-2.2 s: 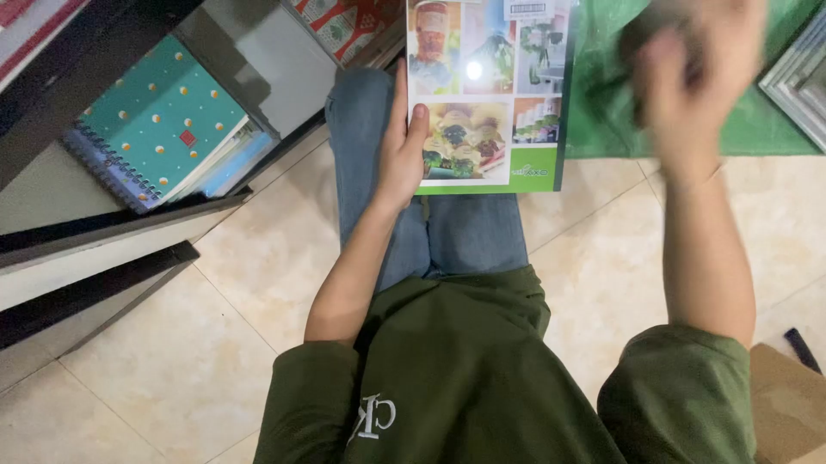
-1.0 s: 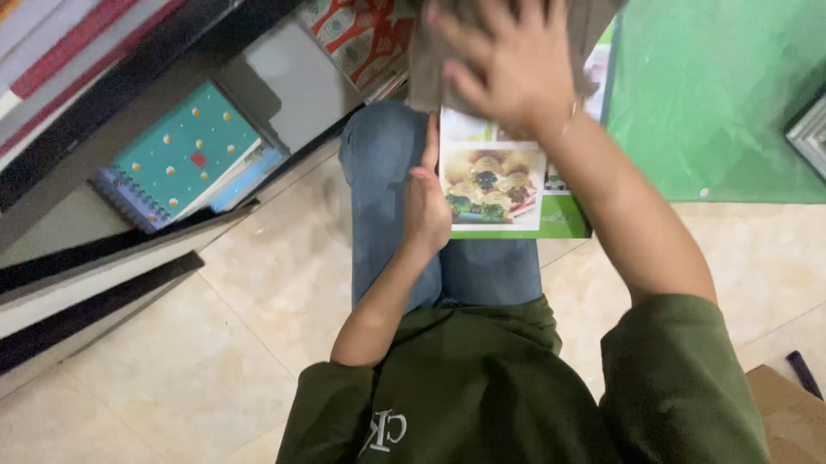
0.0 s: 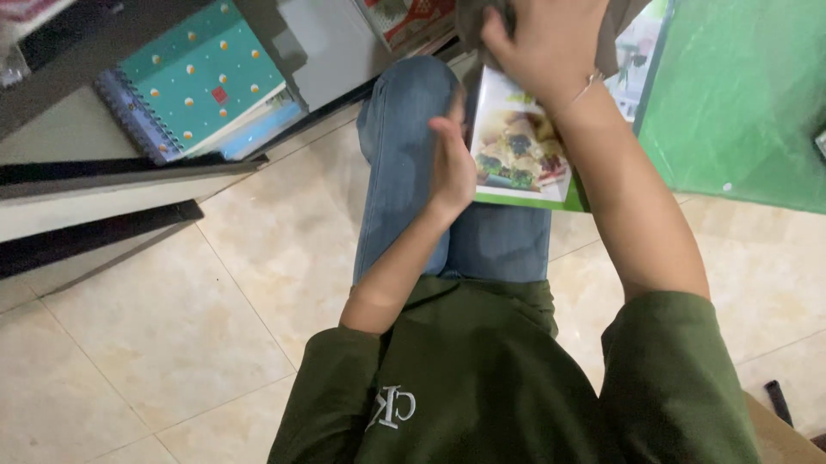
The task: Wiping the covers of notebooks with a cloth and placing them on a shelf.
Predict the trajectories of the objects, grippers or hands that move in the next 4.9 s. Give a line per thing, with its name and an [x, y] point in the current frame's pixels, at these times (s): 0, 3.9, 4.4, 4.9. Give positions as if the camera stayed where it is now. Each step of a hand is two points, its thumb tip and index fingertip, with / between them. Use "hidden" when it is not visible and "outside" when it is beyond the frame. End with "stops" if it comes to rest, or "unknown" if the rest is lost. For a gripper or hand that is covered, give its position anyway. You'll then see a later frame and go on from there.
grey-brown cloth: hidden [634, 56] [634, 105] [616, 148]
left hand: [435, 126]/[461, 84] [497, 118]/[482, 85] [503, 116]/[487, 79] [459, 116]/[489, 82]

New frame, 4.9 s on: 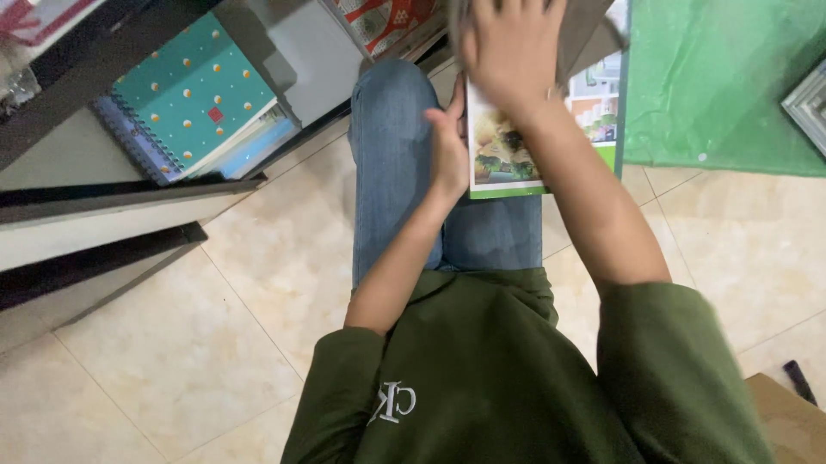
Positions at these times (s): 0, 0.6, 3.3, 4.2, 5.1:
green photo-cover notebook: [547, 77] [572, 89] [543, 72] [540, 73] [534, 79]
grey-brown cloth: [587, 125] [566, 181] [499, 25] hidden hidden
left hand: [436, 110]/[464, 77] [501, 118]/[518, 117] [452, 95]/[431, 37] [434, 94]/[417, 52] [479, 80]/[455, 48]

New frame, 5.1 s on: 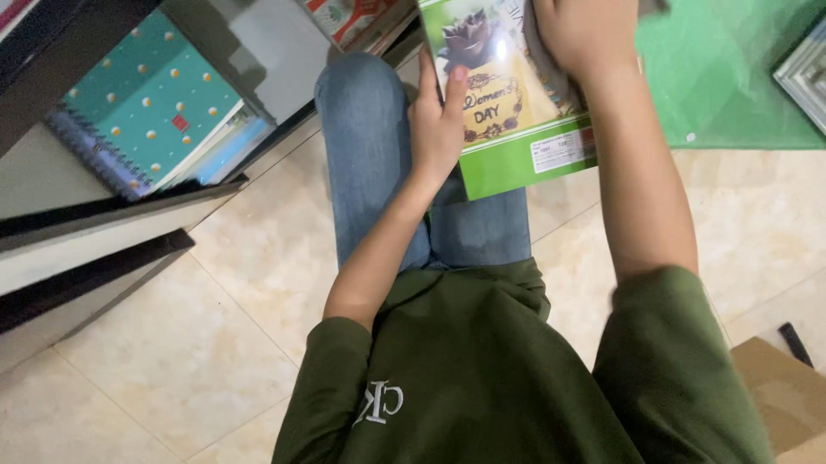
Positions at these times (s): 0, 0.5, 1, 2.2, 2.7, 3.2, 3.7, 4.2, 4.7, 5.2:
green photo-cover notebook: [519, 67] [516, 73] [547, 80] [551, 82] [572, 138] [574, 158] [210, 158] [174, 72] [236, 63] [235, 47]
left hand: [460, 71]/[434, 36] [445, 71]/[441, 48] [456, 73]/[453, 52] [461, 76]/[441, 41] [508, 145]/[497, 132] [481, 159]/[463, 117] [308, 168]/[278, 150] [258, 118]/[225, 109] [301, 129]/[313, 142] [293, 116]/[299, 113]

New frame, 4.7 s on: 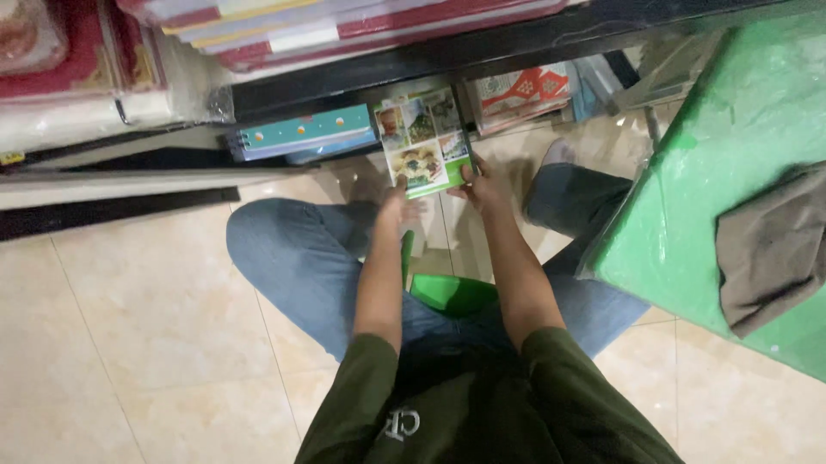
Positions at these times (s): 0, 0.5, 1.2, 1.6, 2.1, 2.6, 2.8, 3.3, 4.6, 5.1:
green photo-cover notebook: [422, 131] [425, 117] [430, 144] [442, 94] stops
stack of teal dotted spiral notebooks: [303, 131] [303, 131] [303, 131] [303, 131] [353, 117] [342, 125] [336, 118] [342, 124] [394, 136] [394, 136]
left hand: [406, 171]/[405, 183] [405, 158]/[411, 158] [414, 155]/[412, 150] [402, 149]/[407, 152] [320, 104]/[273, 108] [307, 131]/[294, 125] [305, 135]/[285, 122] [316, 124]/[291, 114] outside outside
right hand: [464, 163]/[468, 150] [460, 150]/[457, 148] [455, 146]/[454, 142] [433, 131]/[431, 125] [392, 108]/[402, 84] [385, 111]/[394, 90] [383, 111]/[386, 80] [374, 130]/[393, 101] outside unknown

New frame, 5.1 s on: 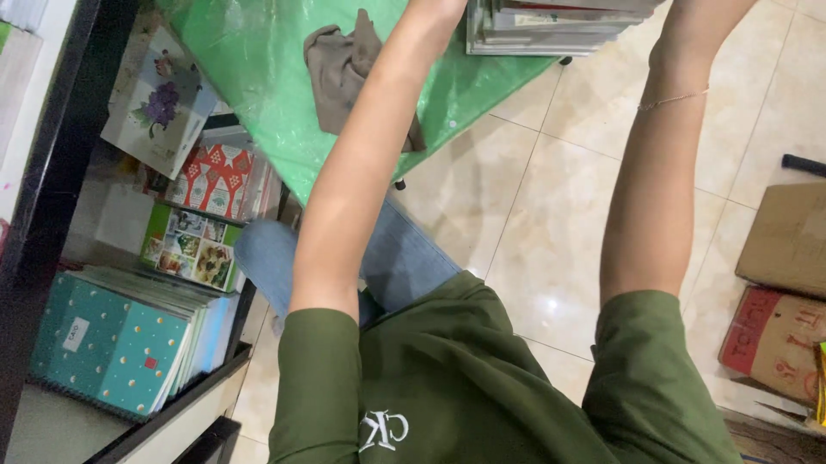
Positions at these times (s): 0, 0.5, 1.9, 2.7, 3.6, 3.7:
grey-brown cloth: [351, 77] [351, 77] hidden hidden [269, 138] [271, 162]
green photo-cover notebook: hidden hidden [254, 272] [269, 205] [261, 203] [261, 202]

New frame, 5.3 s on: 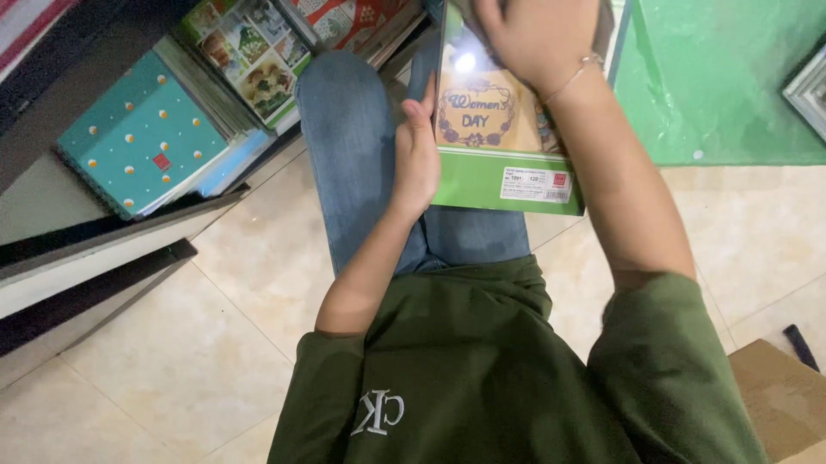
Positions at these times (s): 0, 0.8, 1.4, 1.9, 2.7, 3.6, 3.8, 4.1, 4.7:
grey-brown cloth: [529, 19] [504, 108] [487, 167] [544, 180] [523, 186] [524, 55] [513, 64] [481, 74] [296, 184]
green photo-cover notebook: [523, 88] [523, 90] [514, 88] [523, 88] [528, 95] [528, 93] [527, 95] [483, 119] [342, 172]
left hand: [410, 104]/[438, 74] [416, 105]/[438, 83] [438, 105]/[433, 76] [444, 108]/[440, 79] [450, 111]/[450, 79] [449, 114]/[443, 78] [448, 117]/[441, 87] [410, 154]/[409, 126] [299, 233]/[293, 214]

